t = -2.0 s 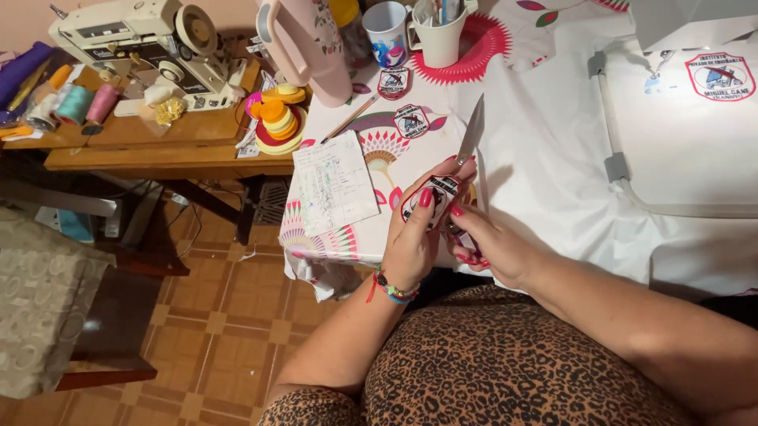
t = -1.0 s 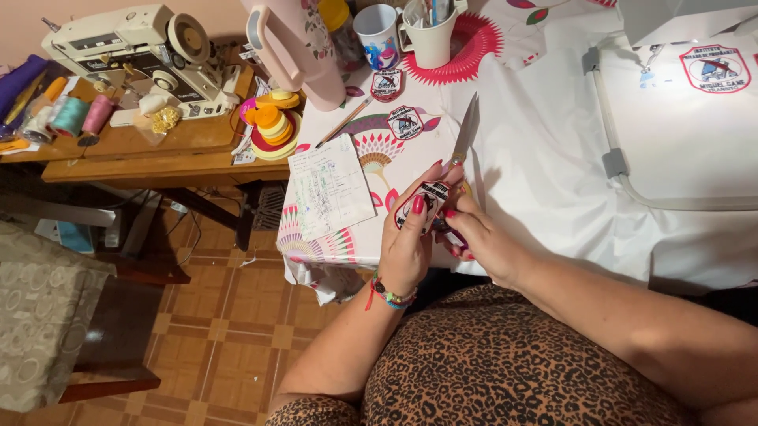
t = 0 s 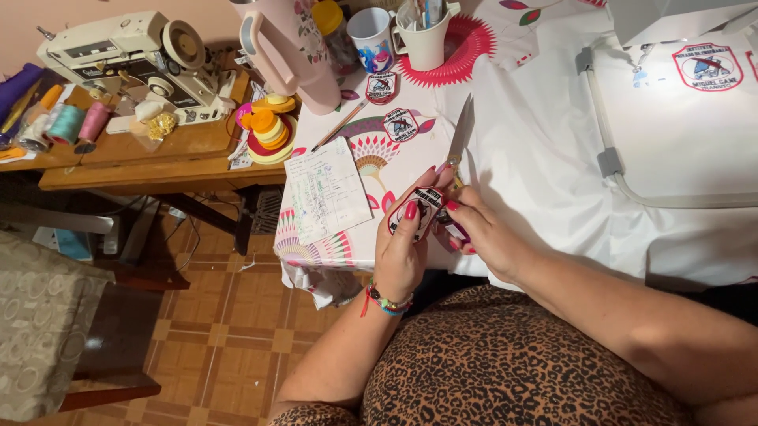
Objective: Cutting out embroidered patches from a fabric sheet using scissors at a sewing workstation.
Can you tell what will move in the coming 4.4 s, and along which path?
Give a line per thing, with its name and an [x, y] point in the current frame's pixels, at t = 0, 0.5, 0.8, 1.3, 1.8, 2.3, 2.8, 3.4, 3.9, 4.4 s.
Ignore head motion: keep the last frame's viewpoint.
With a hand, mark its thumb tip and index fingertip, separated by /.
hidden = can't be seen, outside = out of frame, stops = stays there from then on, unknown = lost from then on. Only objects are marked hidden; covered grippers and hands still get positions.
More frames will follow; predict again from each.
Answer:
purple lighter: [455, 230] [460, 227] [474, 202] [464, 230] [454, 238] [457, 233] [460, 228] [462, 233] [452, 237] [453, 235]
left hand: [414, 206]/[432, 170] [412, 206]/[429, 173] [426, 205]/[443, 174] [417, 204]/[428, 167] [419, 206]/[430, 169] [419, 206]/[430, 170] [417, 206]/[429, 173] [423, 197]/[444, 199] stops
right hand: [450, 204]/[443, 207] [454, 198]/[451, 208] [443, 202]/[450, 197] [454, 185]/[445, 214] [444, 213]/[439, 216] [448, 206]/[443, 211] [453, 196]/[448, 210] [450, 192]/[443, 217] [445, 213]/[440, 217] [445, 208]/[439, 215]

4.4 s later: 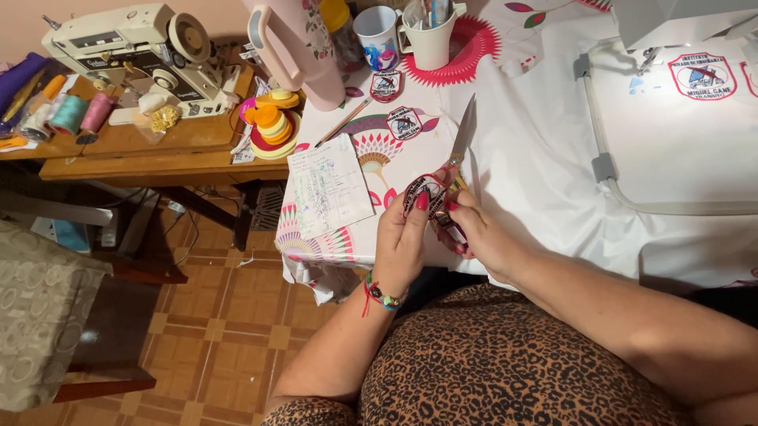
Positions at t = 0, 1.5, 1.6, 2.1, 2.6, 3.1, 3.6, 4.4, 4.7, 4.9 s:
red-bordered embroidered patch: [424, 195] [431, 197] [431, 192] [426, 175] [436, 171] stops
purple lighter: [454, 233] [472, 207] [470, 208] [461, 232] [457, 224] [459, 221] [462, 219] [461, 228] [452, 227] [456, 224]
left hand: [425, 192]/[447, 198] [430, 200]/[438, 176] [426, 206]/[431, 162] [415, 175]/[428, 141] [426, 173]/[438, 136] [422, 173]/[436, 136] [419, 173]/[433, 138] stops
right hand: [446, 207]/[441, 213] [440, 199]/[446, 199] [438, 197]/[443, 200] [446, 193]/[447, 218] [451, 198]/[455, 206] [458, 196]/[457, 201] [461, 189]/[458, 197] [453, 189]/[448, 218] [449, 202]/[441, 206] [451, 202]/[444, 203]

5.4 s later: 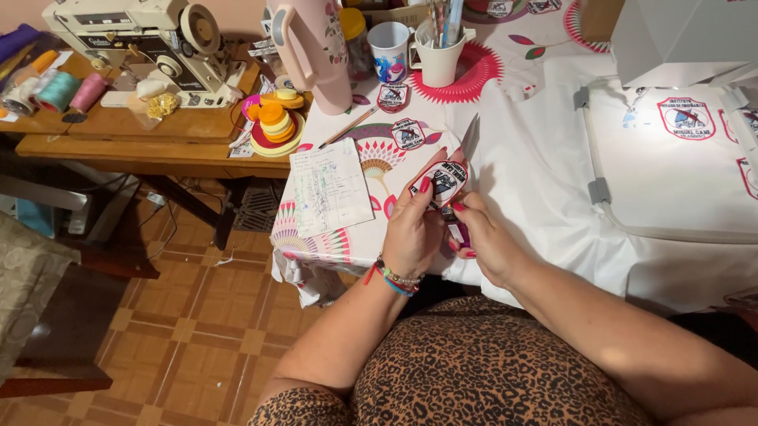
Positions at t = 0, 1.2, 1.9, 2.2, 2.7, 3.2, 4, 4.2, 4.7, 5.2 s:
red-bordered embroidered patch: [441, 183] [438, 188] [432, 191] [431, 193] [427, 193] [426, 196] [437, 196] stops
purple lighter: [457, 231] [471, 221] [468, 226] [458, 235] [459, 230] [463, 228] [478, 209] [474, 211] [456, 238] [457, 237]
left hand: [428, 178]/[439, 154] [430, 186]/[443, 159] [427, 189]/[442, 163] [428, 183]/[446, 168] [425, 188]/[443, 167] [423, 190]/[439, 172] [431, 199]/[439, 162] [433, 189]/[444, 160] [443, 178]/[455, 162] [445, 175]/[458, 166]
right hand: [456, 208]/[450, 212] [474, 197]/[466, 199] [464, 186]/[455, 213] [454, 208]/[449, 216] [458, 207]/[452, 213] [465, 209]/[459, 210] [453, 193]/[457, 200] [454, 189]/[454, 205] [452, 212]/[444, 218] [456, 213]/[447, 217]

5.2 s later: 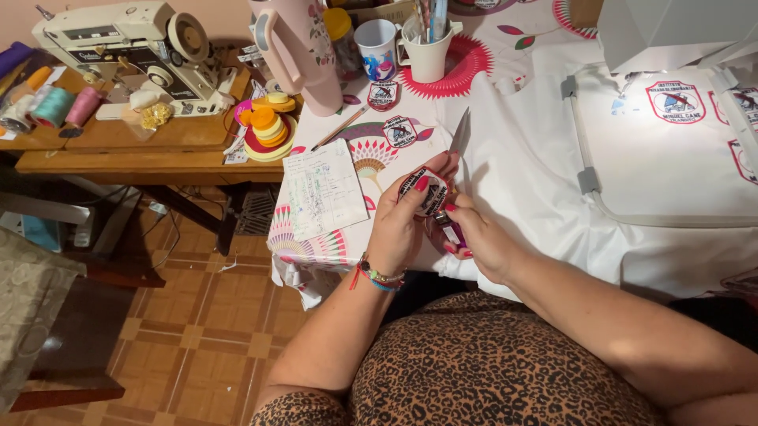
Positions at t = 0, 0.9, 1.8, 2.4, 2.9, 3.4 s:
red-bordered embroidered patch: [424, 192] [421, 199] [422, 189] [424, 191] [422, 192] [383, 180]
purple lighter: [451, 233] [456, 227] [461, 228] [453, 230] [453, 230] [402, 225]
left hand: [432, 173]/[445, 163] [430, 186]/[443, 183] [425, 178]/[433, 188] [425, 181]/[436, 192] [425, 183]/[434, 196] [379, 167]/[395, 166]
right hand: [449, 210]/[440, 214] [454, 202]/[448, 208] [451, 192]/[442, 211] [450, 207]/[442, 209] [449, 205]/[442, 209] [414, 238]/[412, 203]

